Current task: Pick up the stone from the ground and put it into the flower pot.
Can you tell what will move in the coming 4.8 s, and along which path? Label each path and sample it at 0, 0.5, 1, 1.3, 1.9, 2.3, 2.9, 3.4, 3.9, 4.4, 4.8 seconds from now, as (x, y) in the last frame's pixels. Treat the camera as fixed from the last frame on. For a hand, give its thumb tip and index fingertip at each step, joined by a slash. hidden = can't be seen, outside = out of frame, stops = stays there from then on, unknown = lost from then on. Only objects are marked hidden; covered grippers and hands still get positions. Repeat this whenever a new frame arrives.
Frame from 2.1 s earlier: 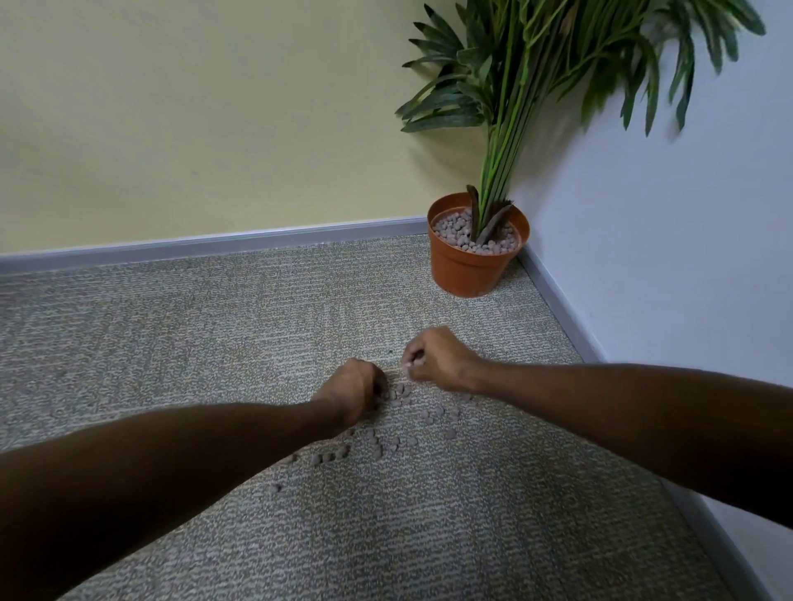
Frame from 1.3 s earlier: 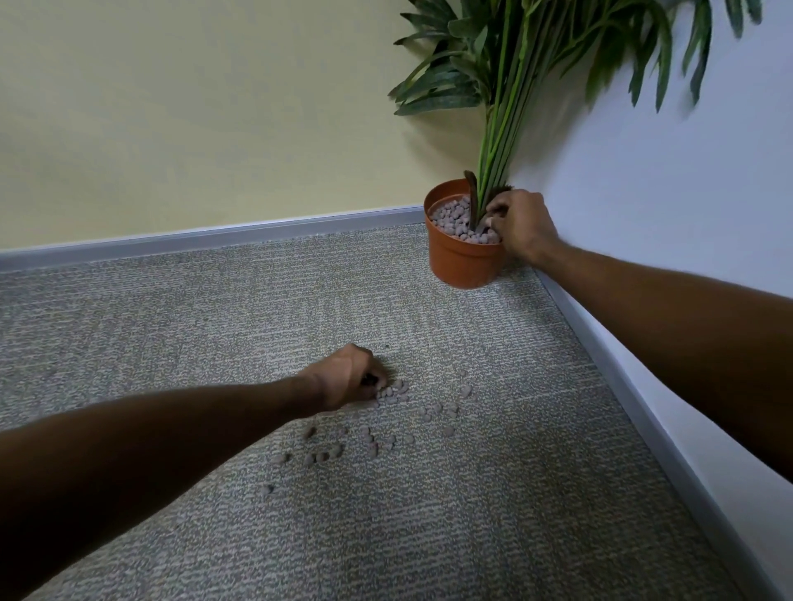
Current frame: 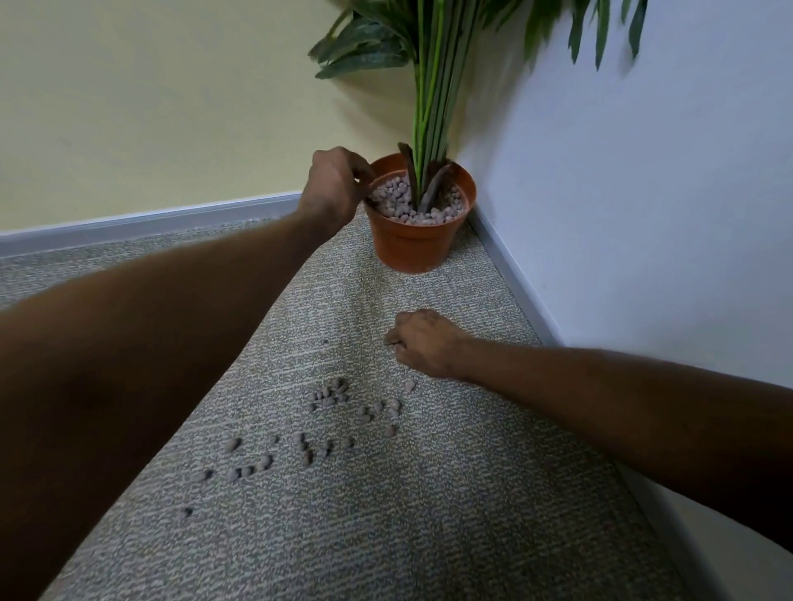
handful of small brown stones: (252, 466) (252, 466) (252, 466) (252, 466) (235, 446) (272, 406) (403, 196) (431, 204) hidden hidden hidden
handful of small brown stones: (208, 476) (208, 476) (208, 476) (225, 456) (235, 451) (264, 414) (295, 389) (339, 315) (415, 201) (407, 196) hidden
left hand: (357, 191)/(368, 185) (283, 339)/(291, 317) (185, 515)/(185, 479) (206, 480)/(204, 466) (230, 462)/(226, 465) (253, 430)/(256, 431) (293, 403)/(293, 407) (349, 317)/(350, 320) (414, 205)/(418, 201) (402, 199)/(410, 194) (359, 268)/(359, 254)
right hand: (399, 345)/(387, 340) (370, 361)/(367, 359) (262, 465)/(248, 419) (249, 488)/(229, 437) (228, 454)/(242, 465) (270, 416)/(268, 422) (397, 202)/(396, 197) (431, 214)/(420, 208) (456, 210)/(446, 205) (450, 216)/(443, 211) (398, 294)/(399, 280)

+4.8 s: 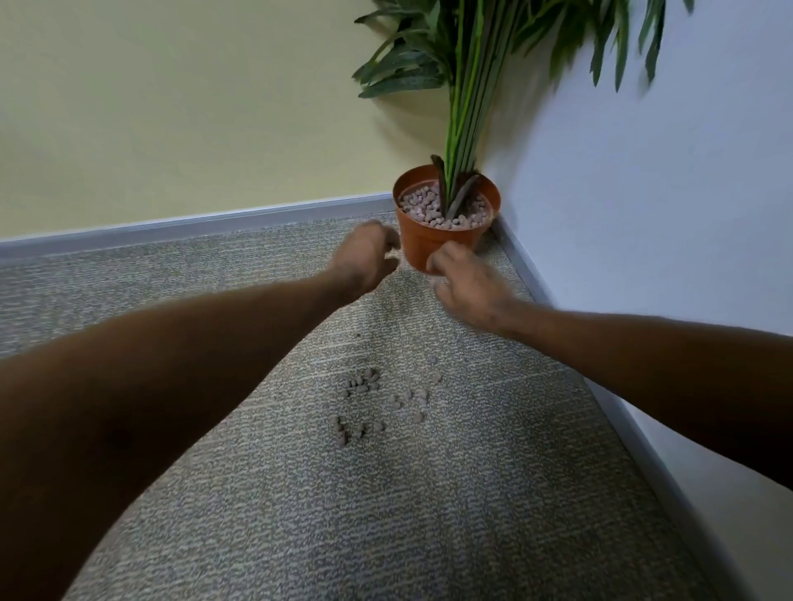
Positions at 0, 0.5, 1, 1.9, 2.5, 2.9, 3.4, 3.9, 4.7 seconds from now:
handful of small brown stones: (414, 397) (414, 397) (421, 376) (431, 272) (484, 204) (478, 213) hidden hidden hidden
handful of small brown stones: (363, 382) (363, 382) (385, 369) (383, 312) (400, 207) (416, 194) hidden hidden hidden
handful of small brown stones: hidden hidden hidden (392, 397) (392, 397) (392, 397) (392, 397) (392, 397) (371, 399)
handful of small brown stones: (353, 430) (353, 430) (353, 430) (353, 430) (353, 430) (353, 430) (353, 430) (353, 430) (356, 410)
left hand: (394, 267)/(394, 254) (356, 408)/(366, 363) (371, 383)/(382, 377) (380, 325)/(389, 324) (398, 221)/(402, 217) (405, 194)/(417, 187) (388, 259)/(394, 250) (348, 429)/(343, 385) (351, 420)/(351, 420)
right hand: (430, 290)/(430, 278) (439, 411)/(425, 365) (418, 402)/(414, 378) (431, 275)/(423, 278) (488, 208)/(481, 198) (474, 217)/(471, 217) (426, 277)/(426, 280) (400, 433)/(382, 381) (379, 402)/(369, 403)

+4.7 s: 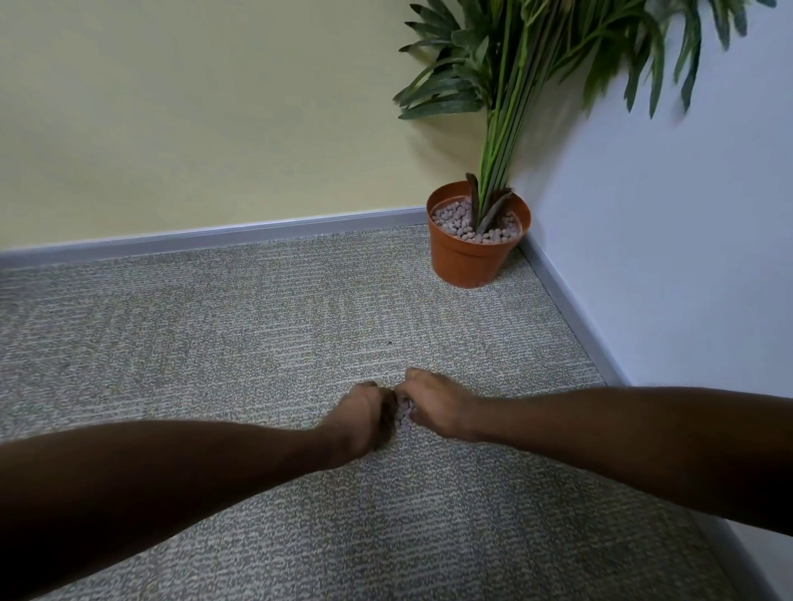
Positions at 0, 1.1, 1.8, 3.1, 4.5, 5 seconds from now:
handful of small brown stones: (405, 404) (507, 224) hidden hidden hidden hidden
handful of small brown stones: (390, 414) (400, 361) (455, 209) hidden hidden hidden
few small brown stones: hidden (409, 418) (409, 418) (409, 418) (408, 378) (416, 348)
left hand: (386, 424)/(386, 423) (402, 373)/(403, 372) (451, 217)/(456, 208) (414, 426)/(415, 420) (409, 395)/(410, 380) (417, 359)/(418, 347)
right hand: (412, 408)/(403, 408) (508, 232)/(504, 221) (509, 234)/(509, 220) (445, 391)/(431, 371) (405, 377)/(401, 383) (416, 352)/(413, 351)

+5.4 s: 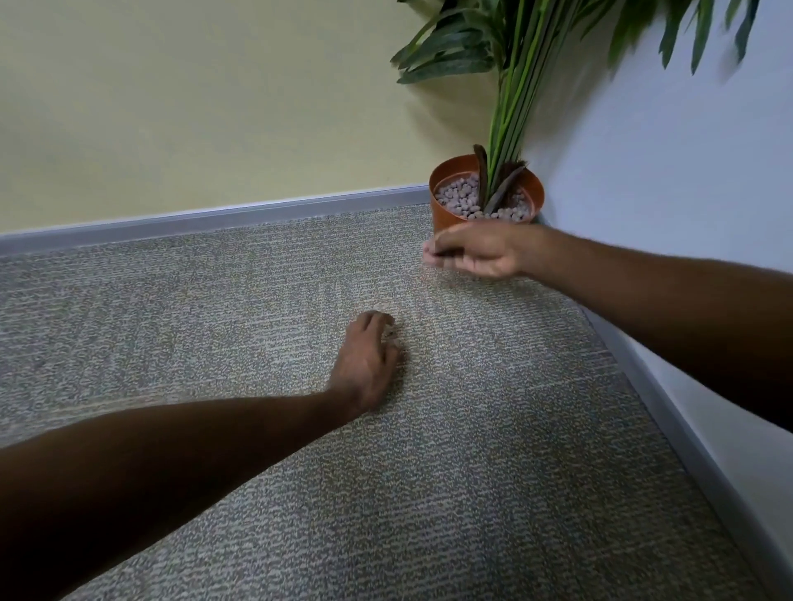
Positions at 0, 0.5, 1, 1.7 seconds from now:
left hand: (396, 339)/(391, 317) (387, 368)/(385, 339) (388, 370)/(385, 339) (387, 346)/(380, 308)
right hand: (432, 247)/(426, 250) (465, 168)/(457, 174) (462, 171)/(457, 176) (475, 222)/(479, 198)

